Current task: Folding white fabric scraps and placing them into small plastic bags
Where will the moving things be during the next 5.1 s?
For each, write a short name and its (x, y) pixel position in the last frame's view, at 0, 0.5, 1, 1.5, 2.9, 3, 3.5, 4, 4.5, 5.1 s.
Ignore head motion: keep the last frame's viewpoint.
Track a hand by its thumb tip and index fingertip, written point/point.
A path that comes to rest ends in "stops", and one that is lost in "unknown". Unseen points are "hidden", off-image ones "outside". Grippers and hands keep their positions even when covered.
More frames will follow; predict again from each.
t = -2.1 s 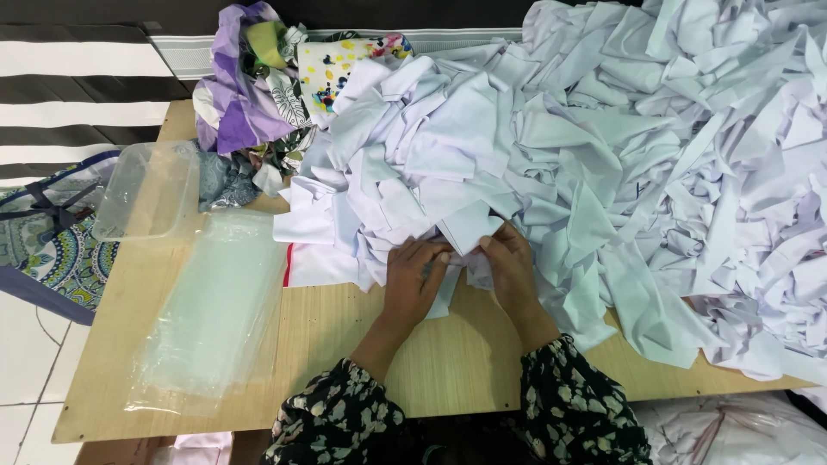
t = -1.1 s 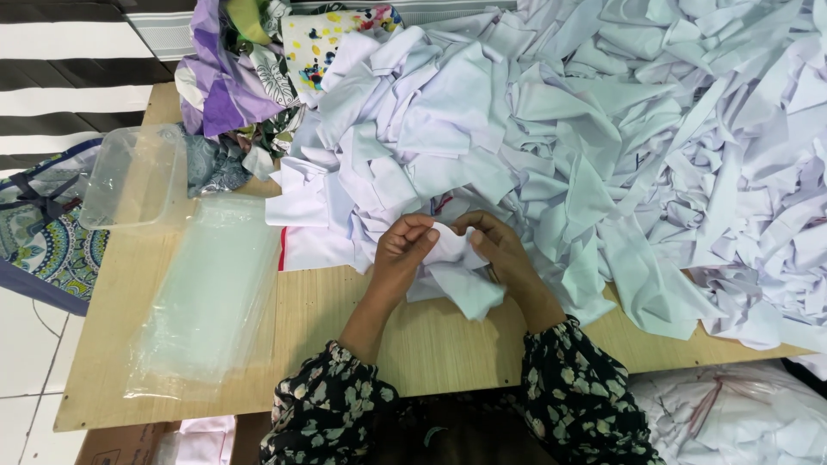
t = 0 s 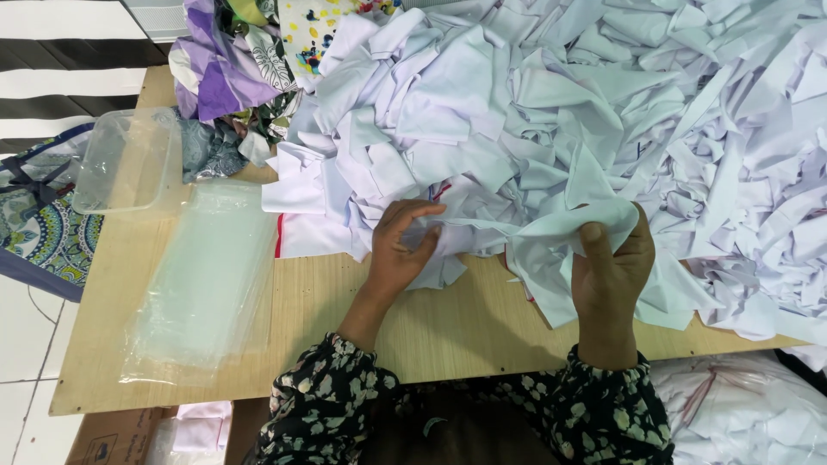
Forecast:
wide white fabric strip: (549, 235) (544, 262) (421, 339) (413, 334) (404, 342) stops
narrow white fabric strip: hidden hidden (453, 265) (453, 265) (482, 275) (479, 284) (465, 350) (465, 349) (444, 323) (449, 331)
left hand: (437, 224)/(443, 205) (424, 246)/(450, 222) (316, 327)/(320, 317) (322, 322)/(320, 313) (437, 373)/(434, 333) (451, 377)/(469, 345) (421, 287)/(448, 268) (423, 298)/(445, 278) (449, 319)/(465, 296) (415, 336)/(410, 303)
right hand: (592, 224)/(594, 219) (616, 259)/(631, 252) (522, 310)/(526, 290) (511, 311)/(521, 297) (509, 282)/(508, 276) (501, 294)/(500, 289) (521, 416)/(514, 414) (536, 379)/(524, 383) (484, 340)/(477, 282) (481, 321)/(472, 298)

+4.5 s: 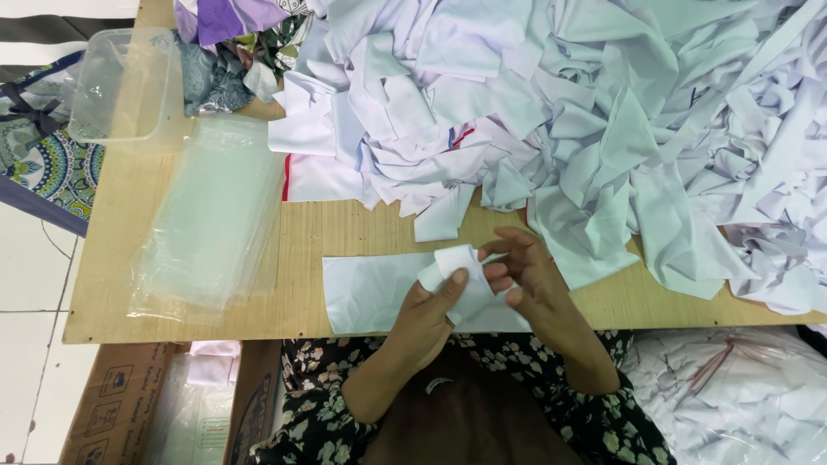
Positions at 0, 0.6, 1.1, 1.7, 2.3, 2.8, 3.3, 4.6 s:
wide white fabric strip: (407, 292) (407, 292) (438, 278) (432, 281) (484, 280) (511, 282) (506, 288) (504, 294)
left hand: (464, 270)/(482, 247) (426, 287)/(422, 253) (415, 282)/(417, 265) (349, 280)/(327, 273) (455, 280)/(450, 274) (445, 284)/(456, 280) (445, 309)/(457, 303) (482, 296)/(490, 264)
right hand: (502, 293)/(497, 233) (496, 275)/(489, 251) (510, 277)/(508, 257) (437, 323)/(436, 284) (460, 313)/(470, 249) (518, 275)/(519, 244) (528, 266)/(537, 264) (494, 279)/(491, 281)

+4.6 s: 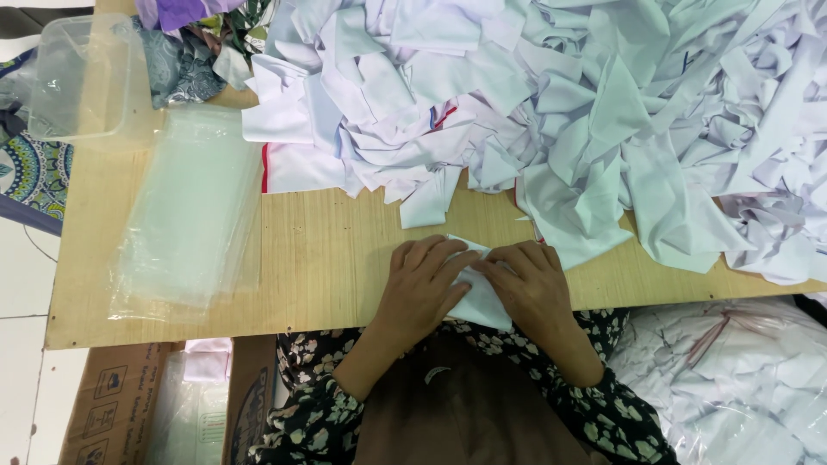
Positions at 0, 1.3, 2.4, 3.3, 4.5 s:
wide white fabric strip: (476, 287) (480, 266) (481, 266) (466, 274) (371, 266)
left hand: (470, 283)/(477, 251) (469, 275)/(465, 248) (474, 270)/(478, 249) (465, 272)/(452, 243) (366, 274)/(343, 246)
right hand: (482, 266)/(479, 267) (492, 273)/(493, 262) (484, 263)/(483, 255) (486, 240)/(478, 263) (369, 290)/(364, 269)

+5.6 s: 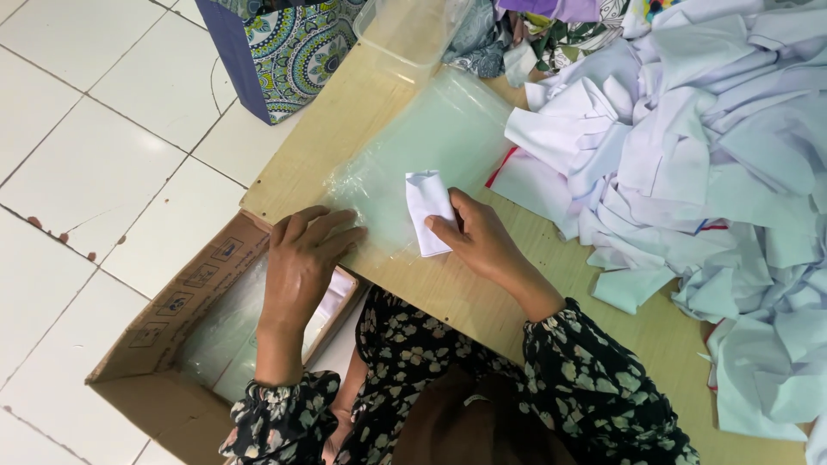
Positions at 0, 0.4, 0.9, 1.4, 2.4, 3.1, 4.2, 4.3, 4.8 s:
wide white fabric strip: (430, 213) (461, 214) (640, 280) (685, 336) (639, 370) (657, 360) (661, 366) (663, 371) (670, 357)
small clear plastic bag: (407, 181) (415, 200) (538, 263) (570, 282) (570, 282) (570, 282) (570, 282) (570, 282) (573, 297)
left hand: (352, 243)/(361, 234) (407, 264)/(398, 263) (572, 330)/(587, 314) (680, 370)/(669, 337) (641, 365)/(652, 354) (641, 369)/(648, 337) (641, 361)/(657, 343) (644, 366)/(663, 350) (622, 332)/(638, 316)
right hand: (433, 220)/(440, 224) (460, 220)/(465, 223) (624, 283)/(629, 277) (657, 340)/(671, 326) (644, 372)/(640, 353) (647, 363)/(646, 347) (653, 372)/(667, 335) (651, 374)/(653, 338) (671, 364)/(670, 351)

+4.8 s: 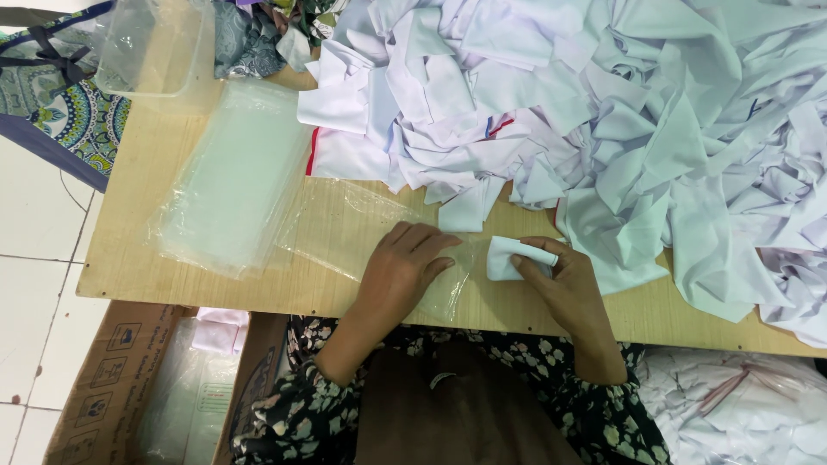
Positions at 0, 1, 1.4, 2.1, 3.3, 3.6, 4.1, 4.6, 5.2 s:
wide white fabric strip: (517, 258) (570, 263) (554, 263) (531, 274) (488, 239) (450, 221) (454, 233) (479, 257) (495, 226)
small clear plastic bag: (375, 248) (429, 268) (441, 274) (445, 279) (482, 299) (496, 290) (501, 294) (530, 295) (527, 273)
left hand: (451, 257)/(456, 237) (488, 259)/(489, 231) (494, 273)/(497, 240) (487, 260)/(493, 237) (484, 254)/(470, 221) (459, 244)/(435, 201) (469, 256)/(456, 234) (502, 263)/(498, 247) (502, 263)/(498, 225)
right hand: (517, 264)/(518, 252) (569, 261)/(577, 251) (553, 263)/(563, 252) (526, 275)/(534, 263) (537, 248)/(562, 197) (515, 247)/(522, 224) (523, 240)/(518, 240) (557, 235)/(550, 241) (571, 220)/(553, 220)

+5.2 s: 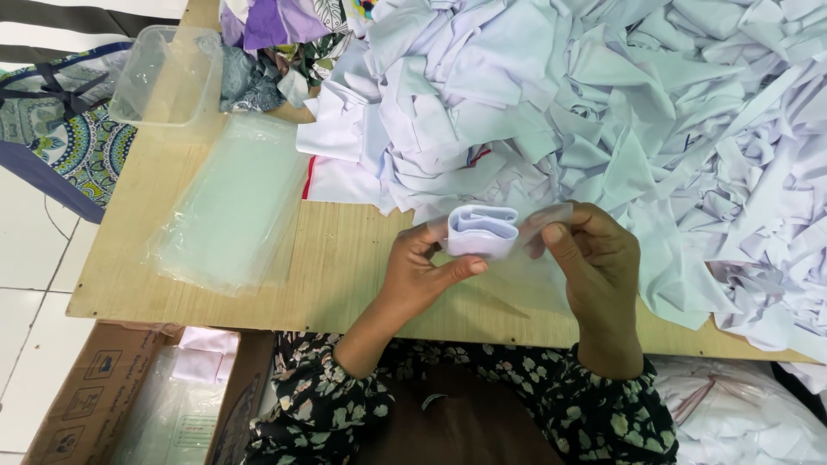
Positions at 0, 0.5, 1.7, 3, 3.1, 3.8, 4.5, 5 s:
wide white fabric strip: (481, 232) (485, 238) (500, 270) (449, 260) (446, 265) (354, 275) hidden hidden
small clear plastic bag: (510, 265) (501, 259) (507, 240) (443, 201) (464, 225) (383, 220) (322, 205) (329, 205)
left hand: (487, 265)/(483, 232) (492, 239)/(498, 235) (513, 277)/(509, 266) (464, 238)/(430, 193) (475, 263)/(454, 215) (376, 262)/(339, 205) (322, 240)/(314, 208) (333, 243)/(320, 209)
right hand: (544, 223)/(530, 225) (523, 233)/(532, 232) (559, 227)/(550, 225) (481, 269)/(485, 256) (479, 272)/(486, 250) (430, 219)/(446, 173) (329, 314)/(323, 237) (352, 314)/(349, 245)

